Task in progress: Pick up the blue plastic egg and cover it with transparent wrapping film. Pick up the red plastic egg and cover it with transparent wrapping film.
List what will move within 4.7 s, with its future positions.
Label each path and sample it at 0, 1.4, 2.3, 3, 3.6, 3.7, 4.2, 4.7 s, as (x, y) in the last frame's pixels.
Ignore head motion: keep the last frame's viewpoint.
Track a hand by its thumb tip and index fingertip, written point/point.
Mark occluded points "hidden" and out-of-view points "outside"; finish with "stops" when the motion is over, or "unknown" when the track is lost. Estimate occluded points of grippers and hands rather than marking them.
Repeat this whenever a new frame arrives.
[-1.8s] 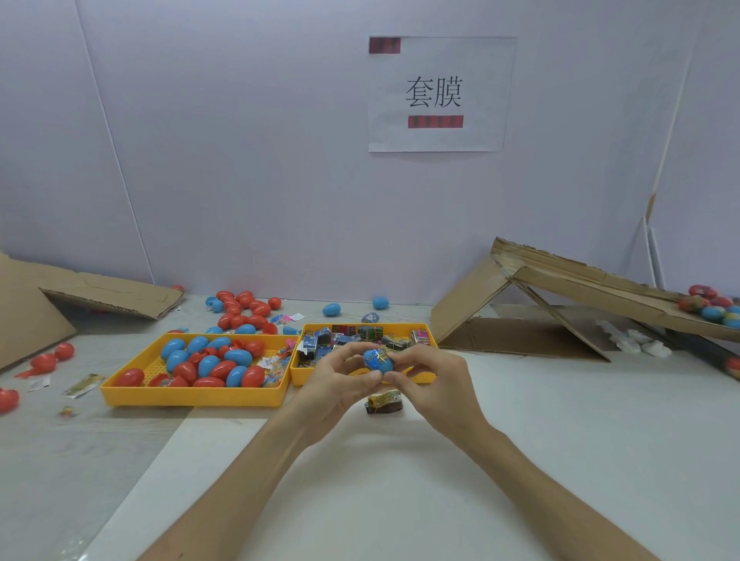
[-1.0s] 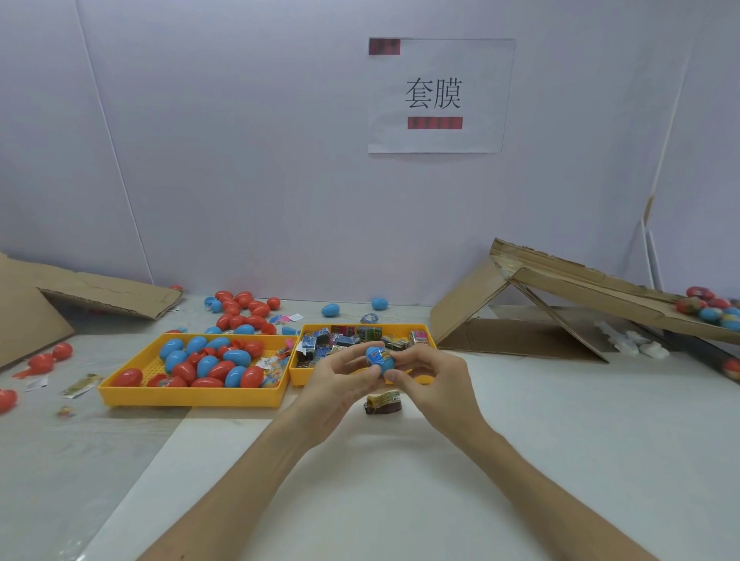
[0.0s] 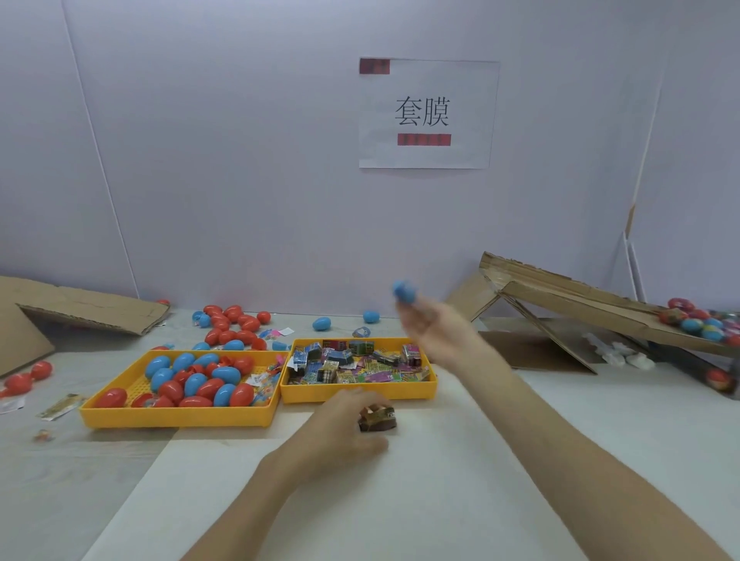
red plastic egg: (227, 376) (227, 376) hidden (338, 370) (363, 382) (363, 378) (360, 373) (367, 372)
yellow printed film sleeve: hidden hidden (397, 391) (388, 387) (390, 380) stops
left hand: (389, 434)/(394, 402) (367, 423)/(378, 393) (275, 364)/(280, 345) (331, 357)/(346, 351) (367, 375)/(374, 363) (364, 367)/(372, 359) stops
right hand: (414, 298)/(402, 293) (389, 418)/(383, 418) (398, 395)/(401, 391) (389, 385)/(386, 386) (389, 385)/(386, 372) (389, 387)/(395, 369) (385, 390)/(393, 371) (392, 375)/(386, 366)

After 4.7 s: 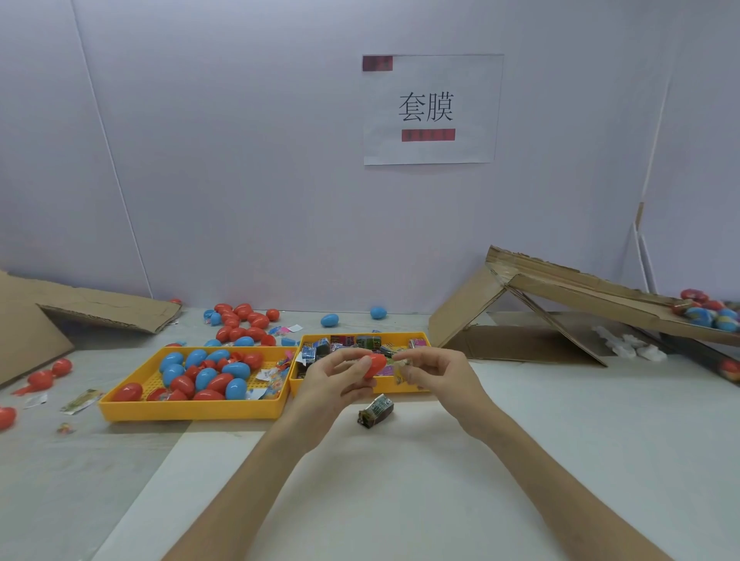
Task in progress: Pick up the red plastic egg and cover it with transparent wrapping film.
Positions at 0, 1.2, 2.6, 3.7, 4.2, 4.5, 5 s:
red plastic egg: (373, 364) (378, 373) (379, 374) (375, 373) (376, 376) (379, 381) (383, 380)
yellow printed film sleeve: (398, 369) (395, 363) (388, 372) stops
left hand: (370, 359)/(376, 354) (377, 368)/(380, 363) (381, 378)/(383, 361) (381, 377)/(380, 362) (382, 380)/(380, 365) stops
right hand: (399, 368)/(393, 359) (405, 364)/(400, 354) (394, 373)/(389, 368) (390, 378)/(390, 371) (389, 380)/(388, 373) (387, 383)/(385, 373) (387, 383)/(383, 359)

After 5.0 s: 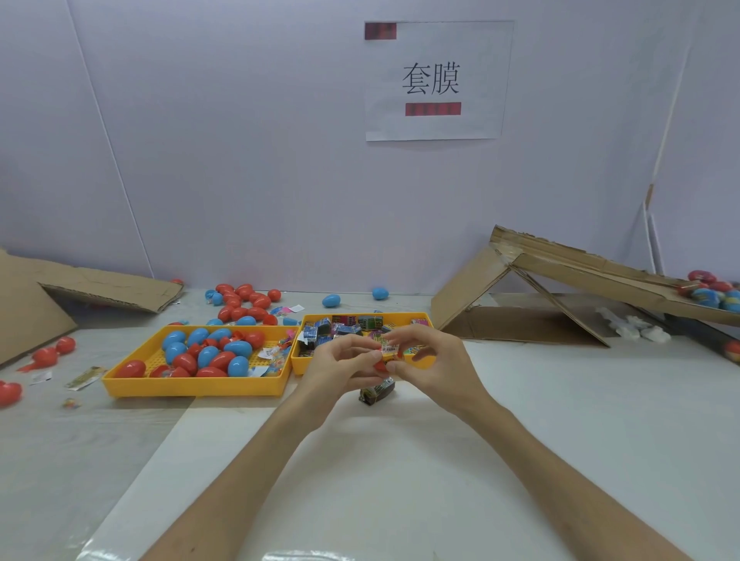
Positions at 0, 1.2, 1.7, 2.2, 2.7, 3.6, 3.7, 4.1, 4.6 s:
left hand: (380, 354)/(383, 348) (372, 344)/(389, 329) (371, 341)/(385, 326) (375, 345)/(387, 327) (369, 351)/(378, 328) (380, 350)/(379, 324) (385, 354)/(382, 325) (386, 359)/(384, 327) (392, 367)/(384, 323)
right hand: (388, 361)/(385, 337) (380, 361)/(377, 330) (380, 356)/(382, 335) (388, 342)/(384, 333) (383, 354)/(377, 335) (393, 344)/(387, 338) (396, 340)/(389, 340) stops

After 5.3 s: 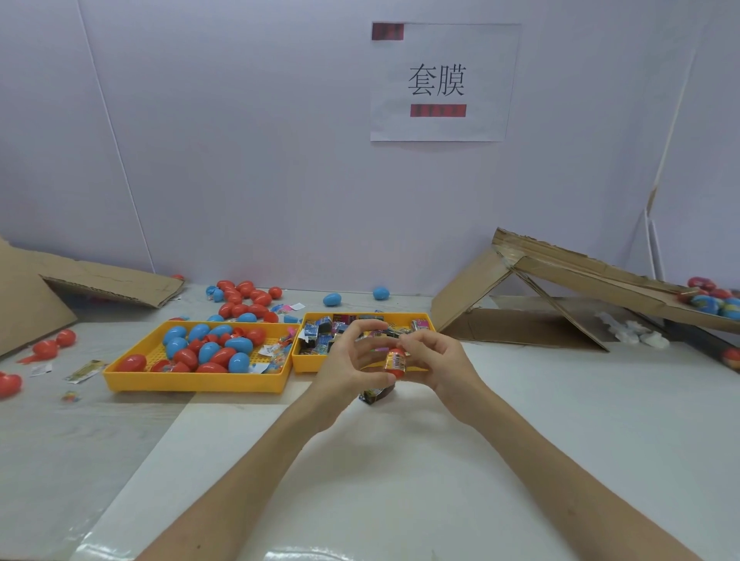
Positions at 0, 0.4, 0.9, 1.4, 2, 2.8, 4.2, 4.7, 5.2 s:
red plastic egg: (395, 363) (392, 366) (390, 356) (389, 354) (388, 341) (388, 337) stops
yellow printed film sleeve: (395, 362) (391, 366) (390, 355) (389, 353) (389, 339) (390, 337) (389, 336) (389, 336) (386, 328)
left hand: (399, 382)/(389, 329) (392, 384)/(391, 334) (391, 375)/(386, 327) (391, 374)/(391, 329) (393, 346)/(395, 325) (379, 329)/(413, 333) (370, 328)/(406, 337) (369, 329)/(405, 335) (384, 336)/(396, 331)
right hand: (399, 339)/(394, 349) (390, 361)/(395, 355) (402, 338)/(389, 338) (399, 343)/(389, 337) (402, 335)/(393, 330) (401, 334)/(394, 331) (393, 344)/(395, 325) (398, 343)/(397, 327) (391, 344)/(399, 316)

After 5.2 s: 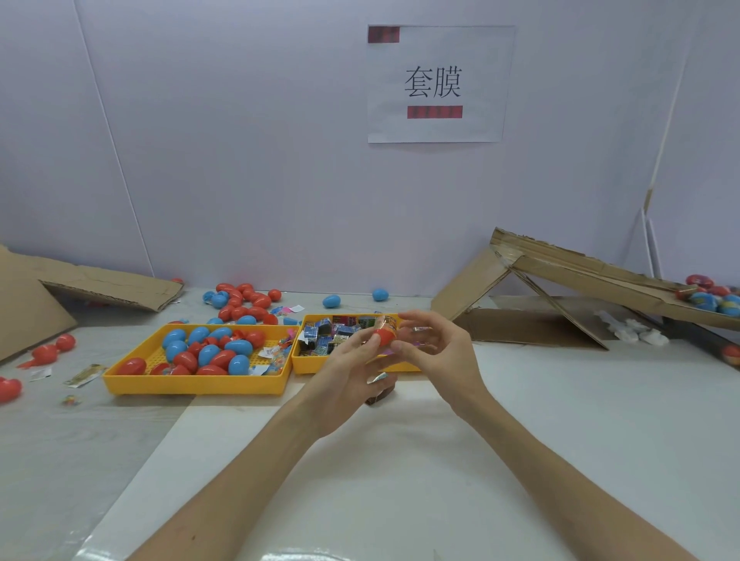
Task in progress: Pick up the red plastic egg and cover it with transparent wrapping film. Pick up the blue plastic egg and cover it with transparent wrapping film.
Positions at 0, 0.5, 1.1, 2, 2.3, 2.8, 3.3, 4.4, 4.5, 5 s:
red plastic egg: (384, 334) (383, 345) (386, 343) (445, 259) hidden hidden hidden hidden hidden hidden
yellow printed film sleeve: (385, 329) (379, 344) (382, 343) (445, 259) hidden hidden hidden hidden hidden hidden
blue plastic egg: (238, 347) (238, 347) (238, 347) (238, 347) (238, 347) hidden hidden (340, 378) (338, 363) (350, 371)
green printed film sleeve: hidden hidden hidden hidden hidden hidden hidden (406, 358) (400, 355) (387, 373)
left hand: (383, 336)/(395, 331) (390, 355)/(386, 327) (381, 335)/(389, 324) (330, 320)/(342, 319) (325, 321)/(338, 318) (251, 346)/(261, 341) (276, 303)/(290, 301) (374, 384)/(371, 362) (376, 362)/(375, 347) (385, 375)/(386, 375)
right hand: (390, 344)/(398, 316) (393, 352)/(380, 322) (390, 346)/(386, 326) (452, 267)/(446, 259) (459, 274)/(445, 268) (378, 388)/(372, 376) (385, 392)/(375, 383) (414, 355)/(413, 357) (407, 349)/(405, 348) (386, 367)/(383, 347)

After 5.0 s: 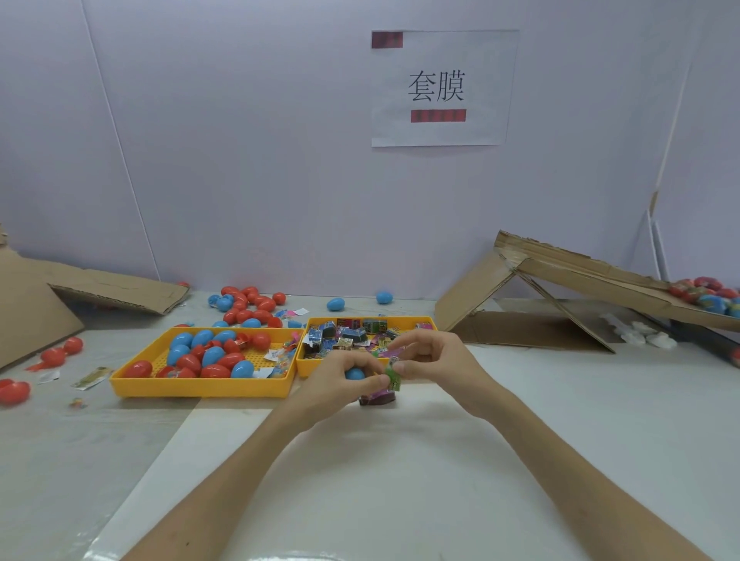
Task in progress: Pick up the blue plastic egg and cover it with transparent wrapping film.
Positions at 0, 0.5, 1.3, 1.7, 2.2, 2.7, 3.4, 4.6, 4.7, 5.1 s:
blue plastic egg: (355, 374) (350, 367) (350, 371) (354, 364) (360, 357) (365, 346) (374, 358) stops
green printed film sleeve: (392, 376) (383, 356) (379, 366) (378, 362) (394, 346) (388, 349) (390, 350) (388, 363) stops
left hand: (390, 378)/(391, 378) (384, 361)/(375, 371) (379, 365)/(377, 376) (374, 365)/(373, 379) (359, 346)/(375, 337) (367, 343)/(369, 330) (386, 356)/(387, 342) (390, 372)/(382, 349) stops
right hand: (390, 370)/(388, 350) (385, 360)/(392, 358) (381, 365)/(389, 362) (384, 363)/(391, 362) (400, 340)/(406, 346) (392, 349)/(398, 352) (392, 351)/(394, 346) (386, 358)/(388, 355) stops

